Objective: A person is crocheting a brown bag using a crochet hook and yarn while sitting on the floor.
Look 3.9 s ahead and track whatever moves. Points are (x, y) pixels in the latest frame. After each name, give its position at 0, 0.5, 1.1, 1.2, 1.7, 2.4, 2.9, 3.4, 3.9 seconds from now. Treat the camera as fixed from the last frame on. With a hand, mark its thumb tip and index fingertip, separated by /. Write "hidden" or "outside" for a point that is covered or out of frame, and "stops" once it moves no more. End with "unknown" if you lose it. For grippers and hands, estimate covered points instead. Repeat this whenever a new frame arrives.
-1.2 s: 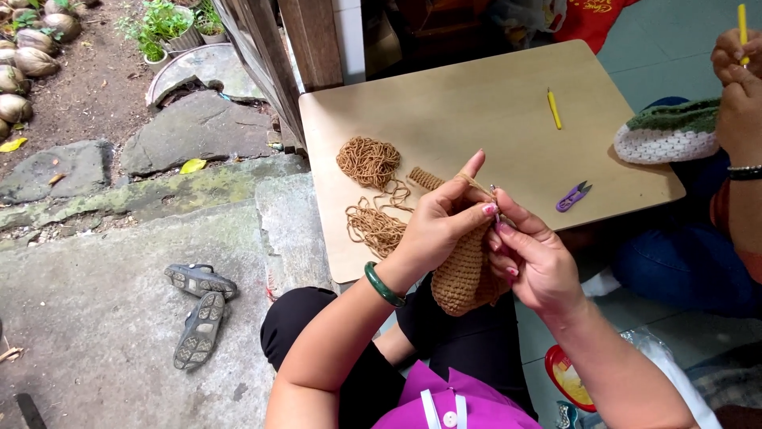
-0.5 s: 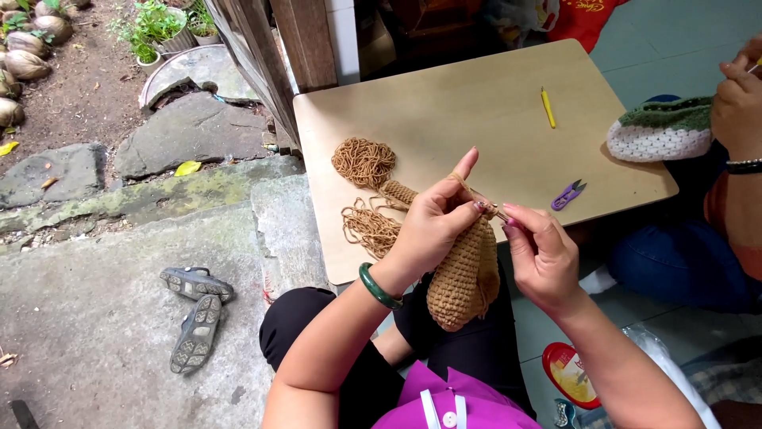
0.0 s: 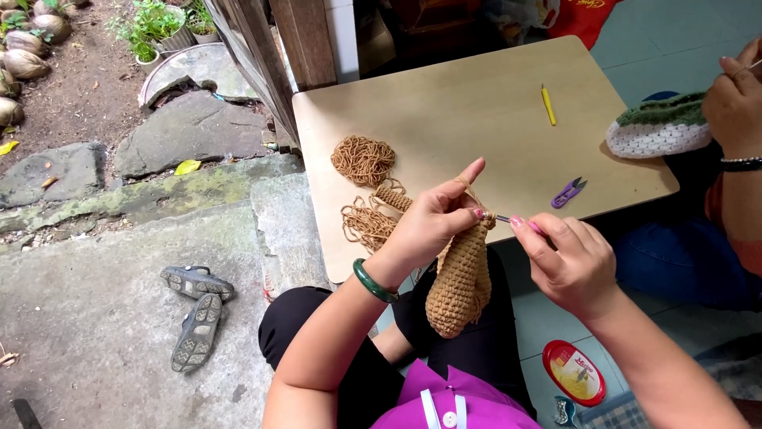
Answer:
brown crocheted bag: (460, 280) (448, 291) (443, 298) (451, 303) (489, 280) (489, 283) (491, 294) (506, 279) (490, 283)
pink crochet hook: (517, 222) (530, 239) (520, 258) (525, 257) hidden hidden (541, 252) (552, 247) (564, 242)
left hand: (478, 214)/(489, 178) (479, 235)/(500, 185) (481, 252)/(493, 258) (486, 250)/(489, 255) (482, 228)/(488, 229) (488, 248)/(501, 206) (489, 261)/(517, 206) (495, 243)/(503, 187) (498, 251)/(506, 195)
right hand: (528, 229)/(513, 222) (539, 241)/(522, 238) (553, 262)/(526, 255) (545, 259)/(523, 253) (529, 242)/(496, 217) (546, 244)/(505, 229) (563, 269)/(512, 247) (526, 250)/(507, 234) (573, 255)/(525, 231)

